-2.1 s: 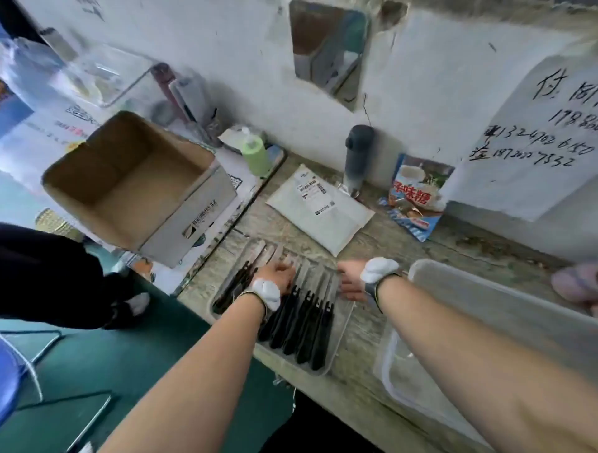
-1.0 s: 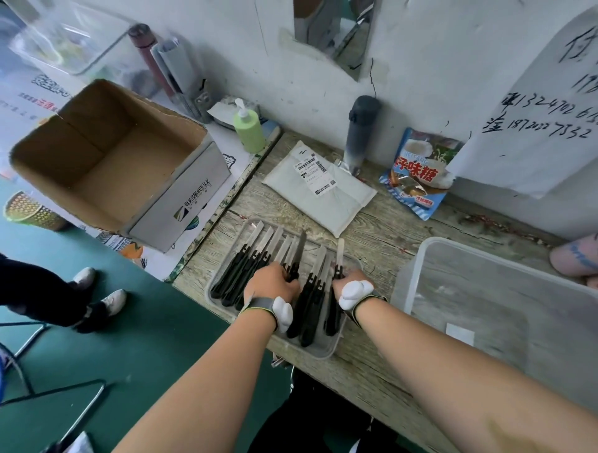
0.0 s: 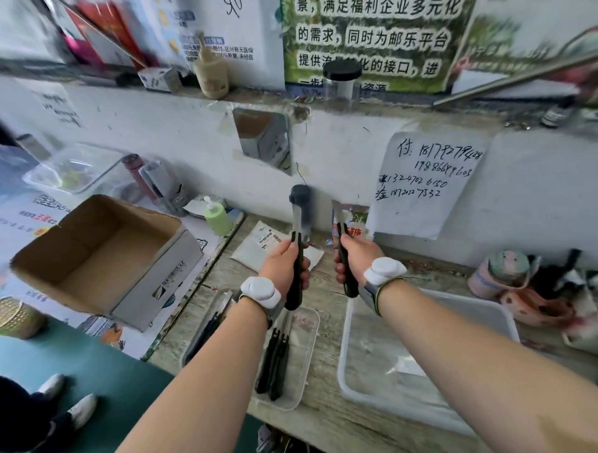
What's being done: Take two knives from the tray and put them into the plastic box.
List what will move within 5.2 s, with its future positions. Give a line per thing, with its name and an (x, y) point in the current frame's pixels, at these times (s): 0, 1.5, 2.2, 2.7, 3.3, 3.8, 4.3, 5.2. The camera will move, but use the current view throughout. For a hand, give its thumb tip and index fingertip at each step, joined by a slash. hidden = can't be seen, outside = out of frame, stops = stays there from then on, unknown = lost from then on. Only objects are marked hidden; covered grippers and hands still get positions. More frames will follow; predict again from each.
black utility knife: (347, 257) (478, 337) (470, 391) (471, 397) stops
black utility knife: (296, 264) (453, 334) (455, 386) (457, 393) stops
black utility knife: (280, 362) (280, 362) (280, 362) (280, 362) (280, 362) (280, 362) (280, 362) (298, 297)
black utility knife: (247, 353) (247, 353) (247, 353) (247, 353) (247, 353) (247, 353) (245, 340) (248, 296)
left hand: (296, 247)/(305, 250) (455, 332)/(452, 324) (466, 384)/(438, 375) (458, 380)/(435, 379) (445, 353)/(438, 352) (256, 285)/(263, 282) (247, 339)/(242, 335) (248, 288)/(253, 288)
right hand: (342, 239)/(338, 248) (465, 322)/(461, 318) (545, 333)/(532, 329) (569, 341)/(556, 334) (529, 281)/(520, 275) (338, 256)/(329, 259) (285, 336)/(287, 331) (297, 280)/(296, 283)

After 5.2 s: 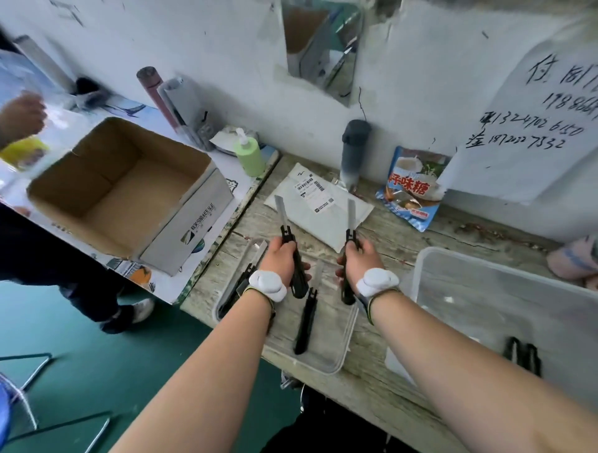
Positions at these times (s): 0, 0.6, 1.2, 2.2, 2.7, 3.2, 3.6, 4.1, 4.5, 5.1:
black utility knife: (349, 262) (424, 241) (481, 263) (553, 347) (502, 372) (510, 374) (504, 373) stops
black utility knife: (292, 256) (359, 242) (413, 258) (505, 331) (492, 367) (497, 368) stops
black utility knife: (269, 303) (269, 303) (269, 303) (269, 303) (269, 303) (269, 303) (269, 303) (269, 303) (269, 303) (278, 292)
left hand: (292, 246)/(296, 247) (361, 227)/(369, 231) (403, 278)/(411, 240) (504, 313)/(494, 308) (493, 351)/(476, 357) (481, 344)/(482, 345) (471, 284)/(481, 287) (272, 277)/(283, 273) (278, 289)/(268, 285) (282, 290)/(272, 290)
right hand: (350, 243)/(347, 245) (423, 233)/(412, 235) (466, 270)/(478, 229) (557, 321)/(550, 321) (506, 359)/(504, 361) (522, 348)/(512, 348) (516, 282)/(507, 282) (358, 249)/(352, 252) (313, 288)/(321, 286) (315, 295)/(323, 289)

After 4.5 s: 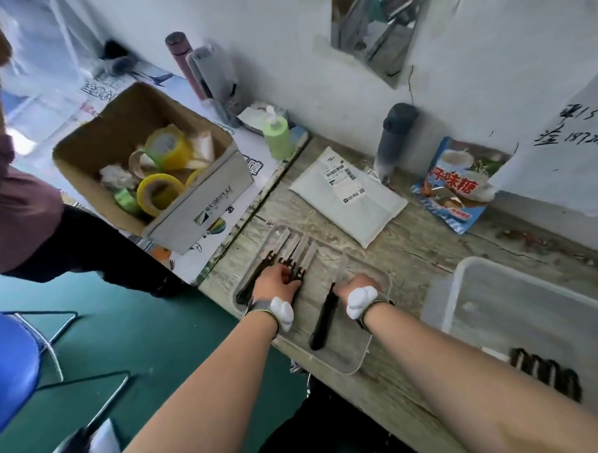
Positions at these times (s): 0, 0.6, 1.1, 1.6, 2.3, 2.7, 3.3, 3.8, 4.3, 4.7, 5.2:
black utility knife: (325, 313) (336, 308) (380, 264) (433, 250) (544, 283) outside (554, 370) (501, 372) (501, 380) stops
black utility knife: (293, 283) (298, 284) (306, 255) (348, 247) (445, 264) (523, 301) (519, 350) (485, 362) (484, 369) (487, 374) (487, 374)
left hand: (299, 282)/(289, 276) (304, 283)/(292, 281) (311, 236)/(315, 240) (351, 215)/(361, 234) (431, 289)/(455, 246) (505, 321)/(527, 280) (516, 353)/(514, 357) (480, 366)/(468, 359) (473, 376)/(460, 366) (499, 345)/(499, 347) (351, 249)/(355, 254)
right hand: (336, 285)/(345, 283) (337, 292)/(345, 285) (380, 236)/(367, 254) (429, 220)/(416, 239) (533, 290)/(516, 252) outside (555, 350)/(550, 357) (514, 365)/(509, 349) (513, 366)/(505, 342) (564, 328)/(546, 329) (445, 251)/(436, 259)

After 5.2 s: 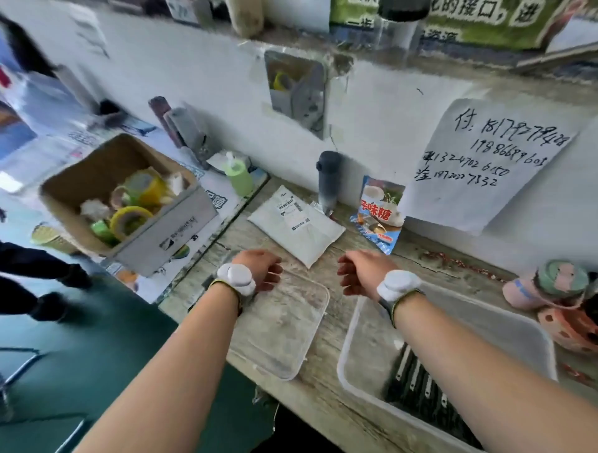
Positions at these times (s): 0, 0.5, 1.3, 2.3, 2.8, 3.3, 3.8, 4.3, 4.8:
black utility knife: (236, 305) (236, 305) (251, 304) (390, 274) (443, 304) (470, 319) (466, 332) (411, 344) (389, 356)
black utility knife: (221, 298) (221, 298) (225, 283) (323, 258) (381, 278) (401, 288) (403, 310) (387, 339) (379, 346)
left hand: (277, 260)/(280, 264) (209, 291)/(213, 286) (226, 288)/(221, 283) (325, 226)/(334, 252) (388, 251)/(393, 273) (406, 280)/(415, 284) (398, 328)/(411, 299) (395, 333)/(391, 336) (372, 332)/(367, 325)
right hand: (347, 258)/(339, 264) (261, 293)/(259, 299) (254, 296)/(259, 303) (386, 243)/(377, 260) (437, 304)/(429, 275) (464, 328)/(458, 282) (460, 324)/(447, 305) (419, 320)/(423, 325) (396, 335)/(400, 336)

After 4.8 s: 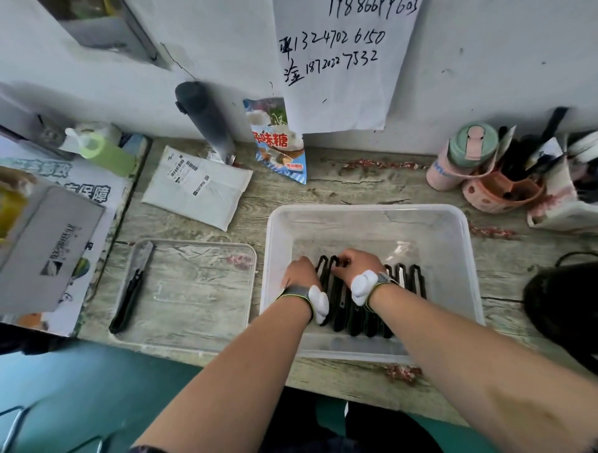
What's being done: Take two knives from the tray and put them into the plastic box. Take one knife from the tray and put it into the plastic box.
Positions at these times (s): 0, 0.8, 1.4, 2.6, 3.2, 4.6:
black utility knife: (128, 297) (128, 297) (128, 297) (139, 259) (222, 250) hidden
left hand: (306, 274)/(302, 267) (268, 219)/(273, 214) (107, 286)/(111, 281) (126, 235)/(149, 258) (226, 275)/(229, 243) (306, 268)/(305, 266)
right hand: (331, 267)/(337, 265) (287, 206)/(278, 216) (179, 245)/(171, 250) (214, 218)/(205, 225) (285, 214)/(272, 221) (408, 236)/(395, 237)

